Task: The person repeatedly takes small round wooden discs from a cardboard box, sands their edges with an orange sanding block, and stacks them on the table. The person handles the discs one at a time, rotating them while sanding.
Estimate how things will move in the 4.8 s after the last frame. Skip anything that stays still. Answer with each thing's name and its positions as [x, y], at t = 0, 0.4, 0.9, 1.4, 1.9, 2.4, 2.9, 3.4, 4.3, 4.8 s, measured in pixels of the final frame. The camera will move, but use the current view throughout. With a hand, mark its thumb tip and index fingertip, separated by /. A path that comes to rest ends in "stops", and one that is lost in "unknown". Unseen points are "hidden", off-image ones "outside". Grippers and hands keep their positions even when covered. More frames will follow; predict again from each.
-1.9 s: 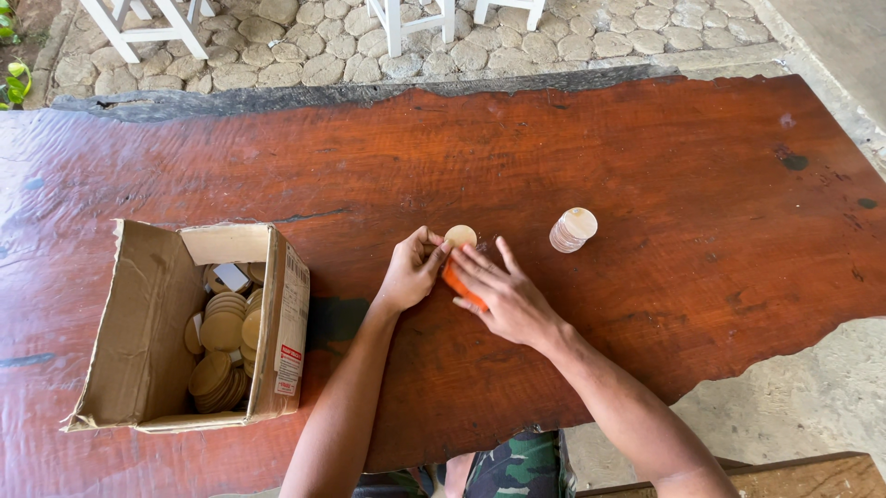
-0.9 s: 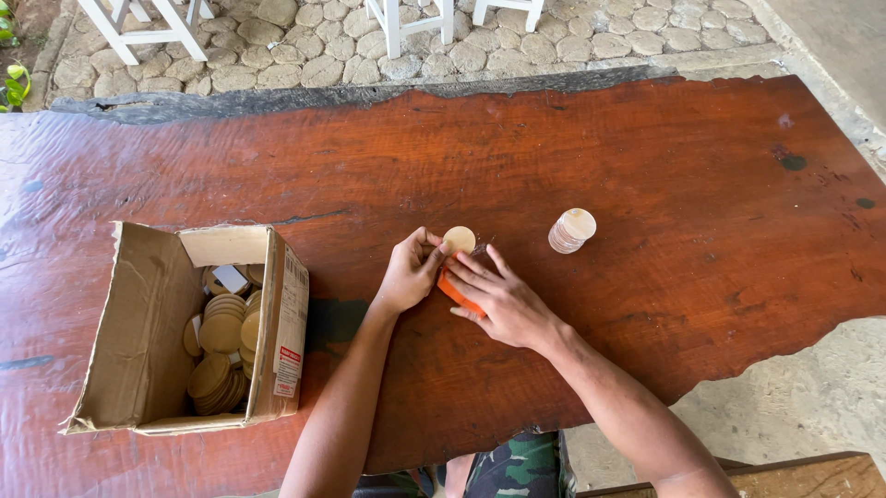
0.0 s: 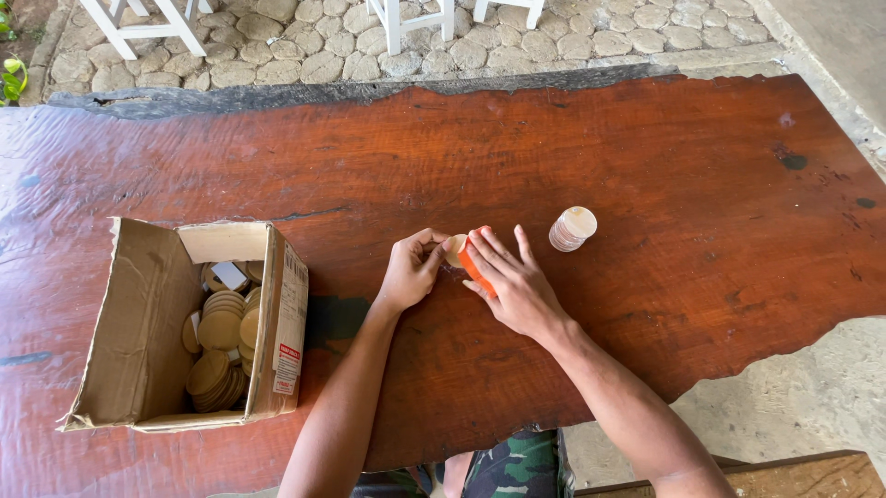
orange sandpaper: [479, 267] [469, 275] [468, 278] [468, 283] [468, 283] [471, 277] [475, 274] [485, 279] stops
round wooden disc: [458, 250] [457, 254] [453, 256] [453, 257] [452, 256] [455, 251] [454, 240] [451, 233] [530, 210] [585, 223]
left hand: [450, 239]/[457, 245] [449, 241]/[457, 248] [451, 242]/[461, 251] [452, 244]/[462, 251] [452, 242]/[462, 250] [447, 238]/[455, 247] [440, 234]/[445, 236] [435, 234]/[437, 235] [442, 233]/[443, 226] [447, 231]/[448, 226]
right hand: [463, 287]/[464, 248] [457, 297]/[453, 258] [456, 300]/[449, 267] [452, 304]/[450, 273] [455, 303]/[449, 270] [455, 303]/[452, 265] [456, 293]/[458, 257] [466, 335]/[468, 240] [511, 223]/[541, 189] [573, 223]/[602, 211]

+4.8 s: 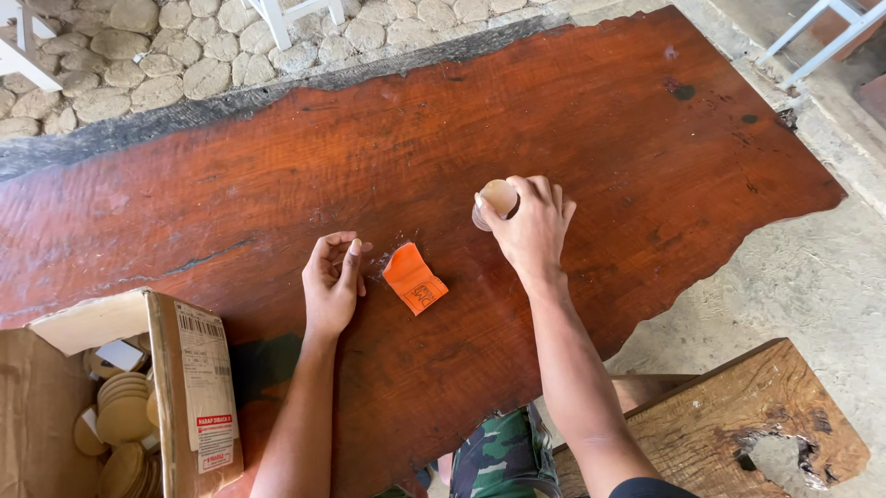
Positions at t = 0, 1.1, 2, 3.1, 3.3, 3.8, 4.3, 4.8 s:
orange sandpaper: [414, 278] [410, 278] [373, 254] [393, 259] [394, 260] [393, 260] [396, 255] [401, 239]
round wooden disc: hidden hidden hidden hidden hidden [75, 412] [325, 394] [368, 267]
left hand: [355, 244]/[356, 236] [346, 245]/[347, 236] [381, 332]/[377, 319] [171, 406]/[170, 384] [173, 407]/[160, 399] [64, 424]/[58, 438] [297, 414]/[317, 389] [359, 270]/[362, 271]
right hand: [483, 204]/[508, 186] [386, 339]/[384, 270] [379, 295]/[353, 283] [350, 291]/[343, 280] [350, 290]/[343, 279] [349, 288]/[341, 279] [374, 276]/[361, 264] [394, 256]/[377, 244]

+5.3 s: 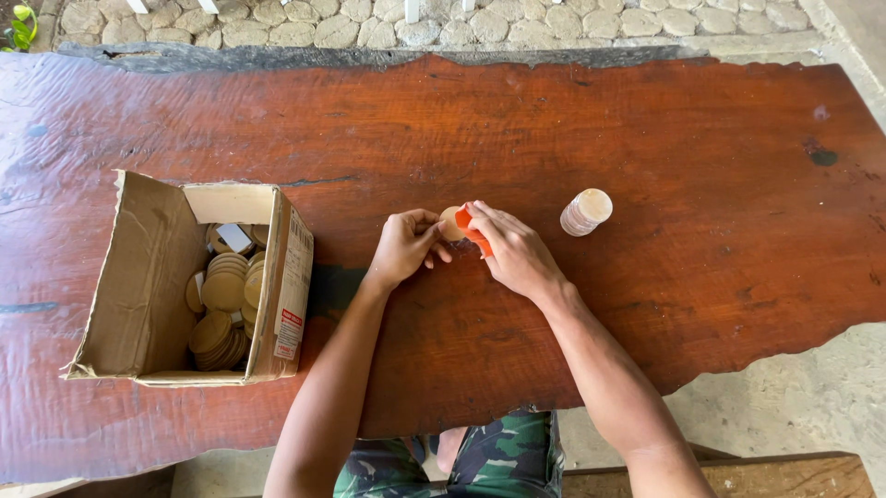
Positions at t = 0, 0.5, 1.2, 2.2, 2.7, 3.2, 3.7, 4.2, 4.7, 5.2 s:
orange sandpaper: [473, 230] [471, 225] [467, 230] [454, 247] [469, 231] [453, 249] [460, 240] [463, 238] [452, 251] [465, 233]
right hand: [478, 242]/[471, 226] [487, 243]/[460, 212] [484, 246]/[455, 219] [475, 258]/[440, 233] [487, 252]/[460, 219] [472, 262]/[439, 240] [474, 259]/[448, 228] [479, 257]/[450, 227] [475, 264]/[438, 240] [482, 253]/[456, 222]

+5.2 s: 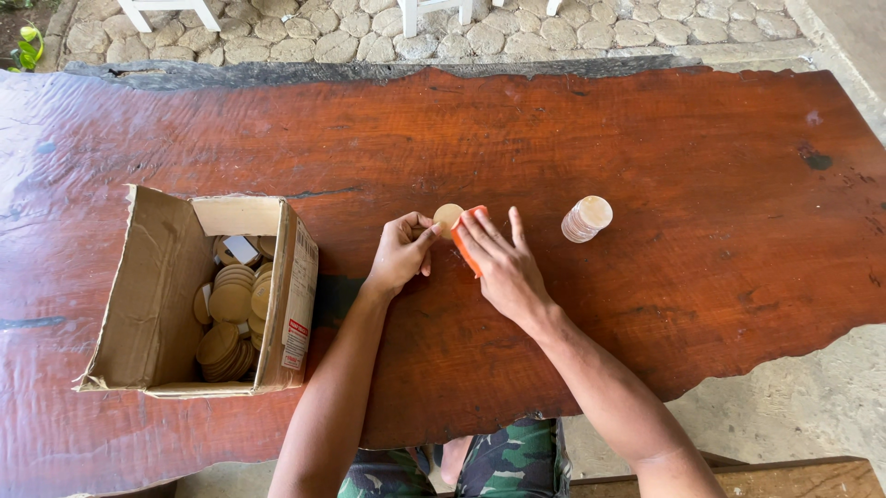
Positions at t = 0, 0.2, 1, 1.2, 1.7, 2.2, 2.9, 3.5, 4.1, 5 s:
orange sandpaper: [468, 241] [454, 261] [454, 260] [468, 242] [451, 262] [467, 245] [462, 249] [454, 261] [469, 243] [452, 262]
right hand: [485, 260]/[458, 229] [472, 274]/[439, 250] [471, 270]/[440, 249] [483, 262]/[457, 233] [471, 272]/[438, 251] [484, 264]/[458, 231] [480, 265]/[453, 234] [473, 274]/[442, 249] [489, 263]/[463, 228] [473, 274]/[440, 250]

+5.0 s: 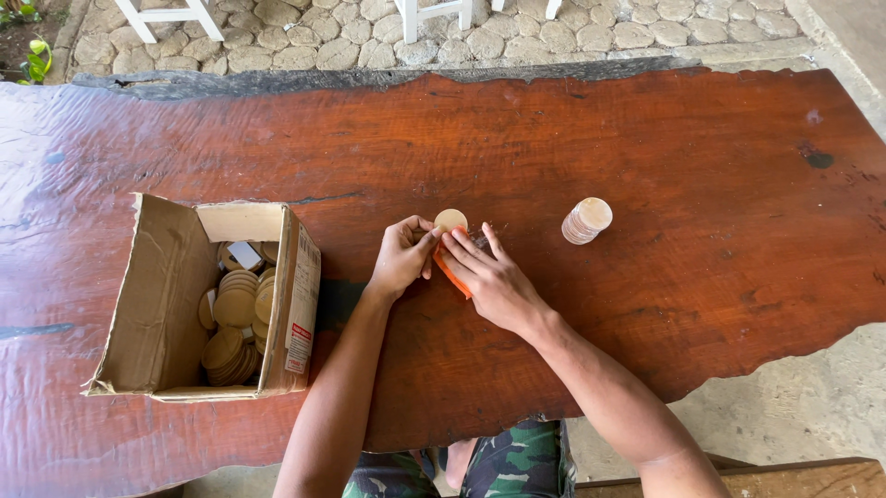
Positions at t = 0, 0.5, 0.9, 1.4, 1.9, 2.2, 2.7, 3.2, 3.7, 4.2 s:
orange sandpaper: [453, 266] [467, 246] [464, 252] [455, 269] [454, 270] [453, 279] [458, 261] [464, 252] [452, 278] [463, 251]
right hand: [473, 277]/[440, 254] [486, 264]/[457, 234] [484, 268]/[453, 239] [475, 276]/[443, 257] [473, 277]/[441, 257] [470, 281]/[438, 267] [479, 272]/[448, 246] [485, 269]/[454, 241] [471, 282]/[440, 267] [483, 269]/[454, 241]

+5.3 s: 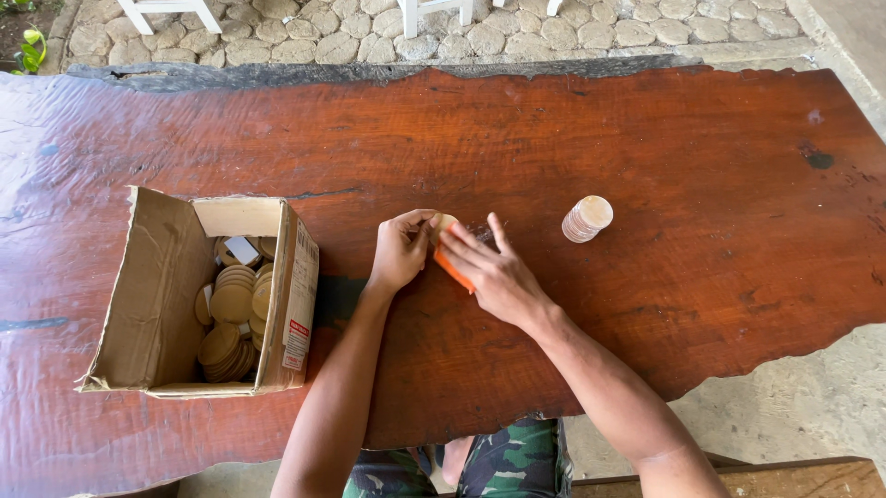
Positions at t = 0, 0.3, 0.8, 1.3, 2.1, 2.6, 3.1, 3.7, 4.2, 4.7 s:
orange sandpaper: [453, 266] [451, 275] [465, 255] [456, 272] [459, 259] [460, 255] [456, 270] [452, 273] [464, 251] [458, 266]
left hand: [434, 216]/[444, 215] [438, 223]/[448, 227] [442, 228]/[456, 230] [441, 229]/[452, 233] [438, 225]/[448, 228] stops

